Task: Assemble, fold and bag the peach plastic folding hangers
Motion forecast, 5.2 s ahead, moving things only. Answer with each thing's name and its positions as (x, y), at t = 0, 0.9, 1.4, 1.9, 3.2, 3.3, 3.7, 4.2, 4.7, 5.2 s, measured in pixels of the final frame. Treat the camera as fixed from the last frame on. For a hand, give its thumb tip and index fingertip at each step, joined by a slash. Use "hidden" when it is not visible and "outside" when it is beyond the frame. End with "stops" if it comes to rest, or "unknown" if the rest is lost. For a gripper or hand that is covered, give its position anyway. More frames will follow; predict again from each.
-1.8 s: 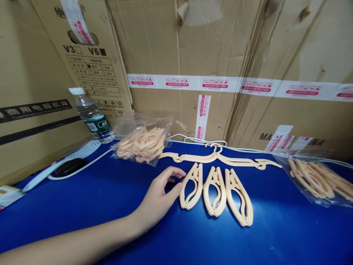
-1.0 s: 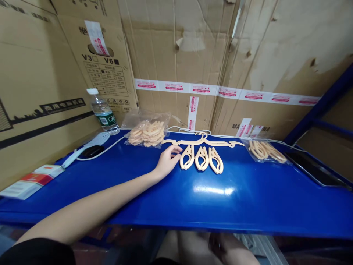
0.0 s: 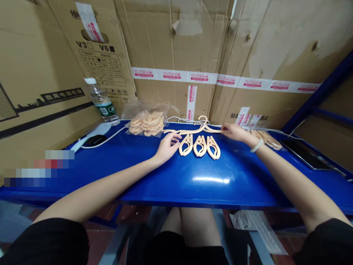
peach plastic folding hanger: (202, 128) (200, 132) (196, 132) (196, 131) (199, 159) (197, 159) (197, 155) (196, 156) (223, 141) (226, 150)
left hand: (179, 143)/(180, 139) (183, 144)/(180, 132) (178, 139)/(177, 137) (179, 139)/(178, 137) (192, 148)/(188, 138) (193, 149)/(187, 138) (193, 152)/(190, 150) (193, 153)/(192, 149) (190, 155)/(192, 149) (196, 172)/(200, 160)
right hand: (222, 132)/(221, 132) (220, 144)/(216, 141) (221, 143)/(215, 139) (229, 139)/(223, 138) (210, 150)/(215, 151) (206, 159)/(206, 161) (207, 162)/(198, 154) (208, 163)/(199, 157) (226, 143)/(221, 144) (229, 163)/(225, 152)

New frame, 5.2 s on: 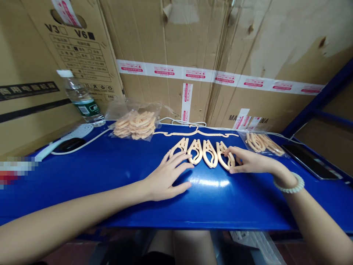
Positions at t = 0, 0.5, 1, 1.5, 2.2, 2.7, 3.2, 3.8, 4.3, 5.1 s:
peach plastic folding hanger: (225, 156) (222, 155) (220, 154) stops
left hand: (190, 184)/(195, 169) (189, 184)/(195, 165) (188, 179)/(192, 163) (186, 175)/(189, 161) (185, 171)/(187, 162) (163, 149)/(174, 146) (163, 152)/(176, 149) (163, 153)/(175, 148) (161, 154)/(169, 154) (158, 158)/(160, 159)
right hand: (229, 172)/(224, 158) (221, 169)/(217, 145) (219, 168)/(214, 145) (219, 166)/(214, 145) (217, 165)/(215, 146) (217, 166)/(215, 146) (217, 166)/(215, 146) (217, 165)/(214, 146) (217, 165)/(214, 146) (218, 159)/(216, 144)

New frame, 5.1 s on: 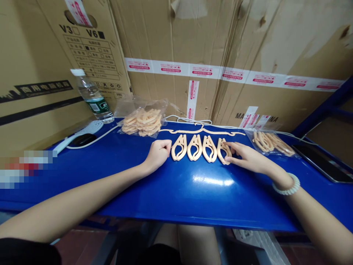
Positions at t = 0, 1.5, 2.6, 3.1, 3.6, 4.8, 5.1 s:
peach plastic folding hanger: (202, 130) (205, 130) (201, 132) (198, 132) (199, 132) (205, 154) (204, 167)
left hand: (164, 154)/(167, 156) (174, 147)/(175, 149) (179, 145)/(175, 129) (180, 145)/(182, 138) (180, 146)/(183, 139) (185, 149)/(182, 140) (189, 156)/(188, 143)
right hand: (224, 158)/(222, 143) (228, 134)/(228, 136) (233, 146)/(229, 143) (233, 148)/(222, 143) (237, 147)/(228, 141) (236, 142)/(230, 140) (224, 150)/(229, 150)

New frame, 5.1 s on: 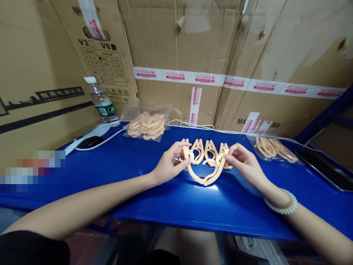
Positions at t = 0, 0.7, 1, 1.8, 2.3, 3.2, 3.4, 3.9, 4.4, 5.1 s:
peach plastic folding hanger: (184, 145) (184, 145) (184, 145) (184, 145) (184, 145) (181, 151) (181, 150) (174, 136) stops
peach plastic folding hanger: (197, 151) (197, 151) (197, 151) (197, 151) (197, 151) (197, 154) (196, 151) (187, 135) stops
peach plastic folding hanger: (211, 152) (211, 152) (211, 152) (211, 152) (211, 152) (212, 156) (211, 155) (200, 137) stops
peach plastic folding hanger: (226, 155) (226, 155) (226, 155) (226, 155) (226, 155) (227, 156) (225, 154) (212, 137) stops
peach plastic folding hanger: (205, 171) (203, 166) (207, 164) (207, 168) (247, 155) (244, 157) (243, 156) (225, 139) stops
left hand: (191, 160)/(190, 147) (192, 162)/(191, 158) (195, 171)/(199, 158) (195, 175)/(202, 160) (191, 173)/(201, 160) (198, 179)/(202, 159) (199, 179)/(201, 157) (190, 151)/(190, 139) (186, 154)/(190, 146) (157, 123)/(157, 114)
right hand: (225, 155)/(230, 155) (214, 176)/(204, 161) (216, 174)/(207, 160) (219, 175)/(208, 167) (246, 158)/(241, 154) (221, 179)/(215, 158) (218, 178)/(212, 156) (202, 153)/(201, 139) (209, 152)/(206, 151) (211, 157)/(206, 153)

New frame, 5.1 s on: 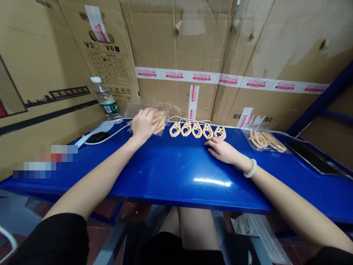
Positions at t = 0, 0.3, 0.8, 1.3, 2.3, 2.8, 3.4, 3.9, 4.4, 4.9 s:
peach plastic folding hanger: (220, 133) (220, 133) (220, 133) (220, 133) (220, 133) (220, 134) (231, 148) (243, 157) (211, 163) (210, 151)
clear plastic bag: (148, 112) (148, 113) (162, 113) (203, 147) (197, 151) (203, 158) (205, 159) (205, 159) (202, 156) (198, 157)
left hand: (159, 118)/(159, 111) (158, 117)/(160, 116) (166, 120)/(169, 121) (188, 152)/(189, 154) (194, 151)/(196, 153) (197, 161)/(195, 163) (197, 164)/(201, 163) stops
right hand: (209, 148)/(204, 146) (208, 149)/(204, 146) (209, 149)/(204, 147) (221, 132)/(219, 133) (201, 153)/(200, 153) (229, 136)/(217, 129) (241, 151)/(234, 148) (262, 163)/(255, 155) (212, 179)/(213, 182) (212, 166)/(211, 169)

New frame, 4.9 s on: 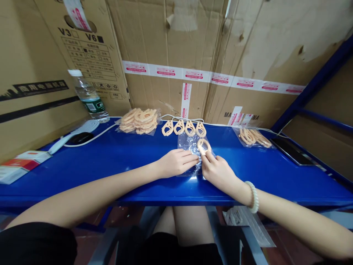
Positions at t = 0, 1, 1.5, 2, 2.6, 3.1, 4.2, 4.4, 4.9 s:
peach plastic folding hanger: (190, 129) (190, 129) (190, 129) (190, 129) (190, 129) (190, 129) (193, 130) (197, 132) (227, 147)
peach plastic folding hanger: (201, 130) (201, 130) (202, 129) (216, 139) (237, 187) (185, 160) (181, 154) stops
peach plastic folding hanger: (205, 149) (207, 155) (204, 157) stops
clear plastic bag: (193, 155) (201, 165) (200, 166) (200, 167) (196, 167) (196, 163) (197, 168) stops
left hand: (193, 163)/(198, 162) (193, 176)/(197, 175) (188, 176)/(195, 172) (188, 174)/(194, 174) (186, 171)/(192, 170) (186, 171)/(191, 171) (180, 170)/(190, 172) (179, 171)/(190, 169) (182, 170)/(192, 167)
right hand: (206, 163)/(205, 166) (211, 159)/(213, 160) (207, 130)/(196, 123) (225, 140)/(220, 140) (264, 195)/(259, 193) (191, 179)/(185, 180) (199, 130)/(192, 126) (208, 134)/(202, 131) (243, 145)/(238, 141)

